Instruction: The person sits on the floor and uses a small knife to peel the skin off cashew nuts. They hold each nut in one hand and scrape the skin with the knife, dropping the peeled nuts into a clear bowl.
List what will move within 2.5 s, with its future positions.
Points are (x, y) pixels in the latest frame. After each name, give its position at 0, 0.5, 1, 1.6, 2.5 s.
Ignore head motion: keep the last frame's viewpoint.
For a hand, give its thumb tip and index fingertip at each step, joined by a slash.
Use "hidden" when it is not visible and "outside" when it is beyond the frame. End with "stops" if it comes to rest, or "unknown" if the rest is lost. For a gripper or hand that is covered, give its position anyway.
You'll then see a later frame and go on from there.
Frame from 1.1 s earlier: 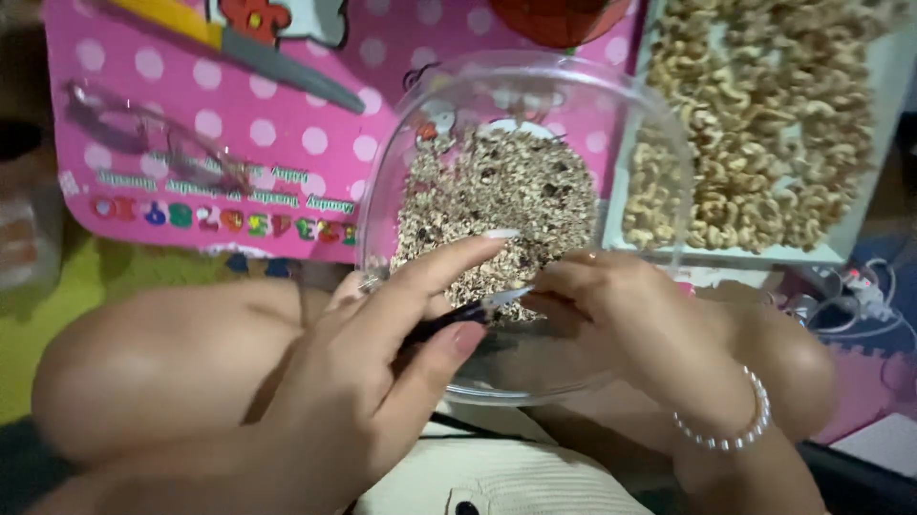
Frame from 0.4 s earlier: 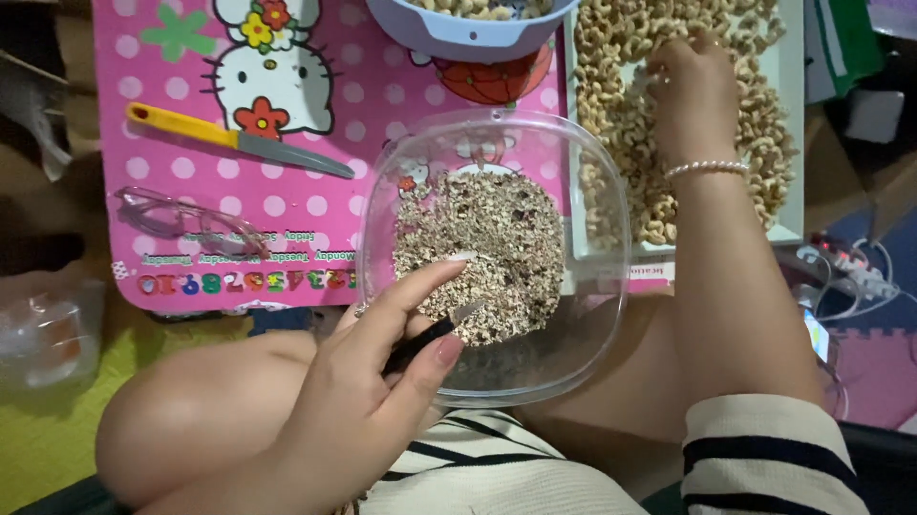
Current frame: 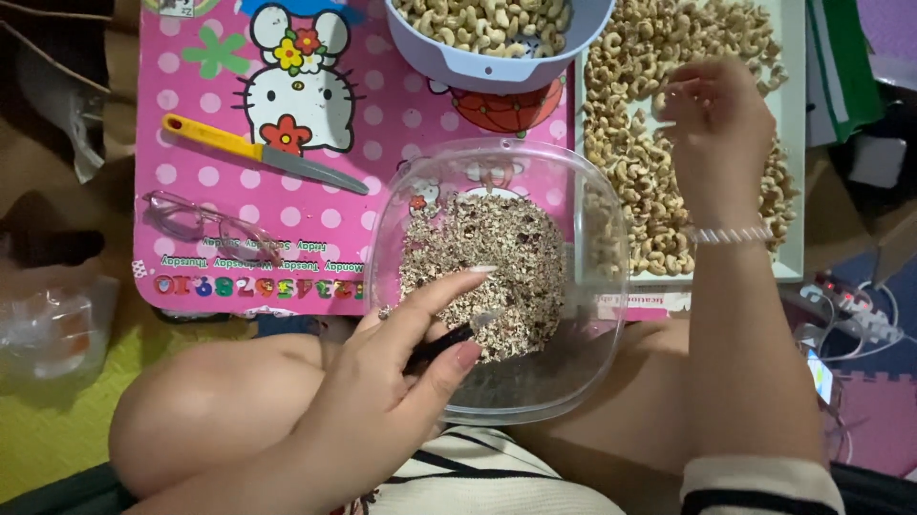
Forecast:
small black-handled knife: (454, 336) (479, 326) (531, 317) (519, 316) (506, 301)
cashew nut: (661, 103) (568, 273) (565, 320) (551, 319) (548, 302)
left hand: (470, 347)/(482, 275) (483, 335)/(486, 309) (520, 324)/(521, 305) (509, 315)/(500, 305) (496, 306)/(496, 286)
right hand: (676, 94)/(673, 81) (567, 293)/(561, 252) (561, 346)/(556, 293) (545, 344)/(547, 295) (548, 333)/(537, 283)

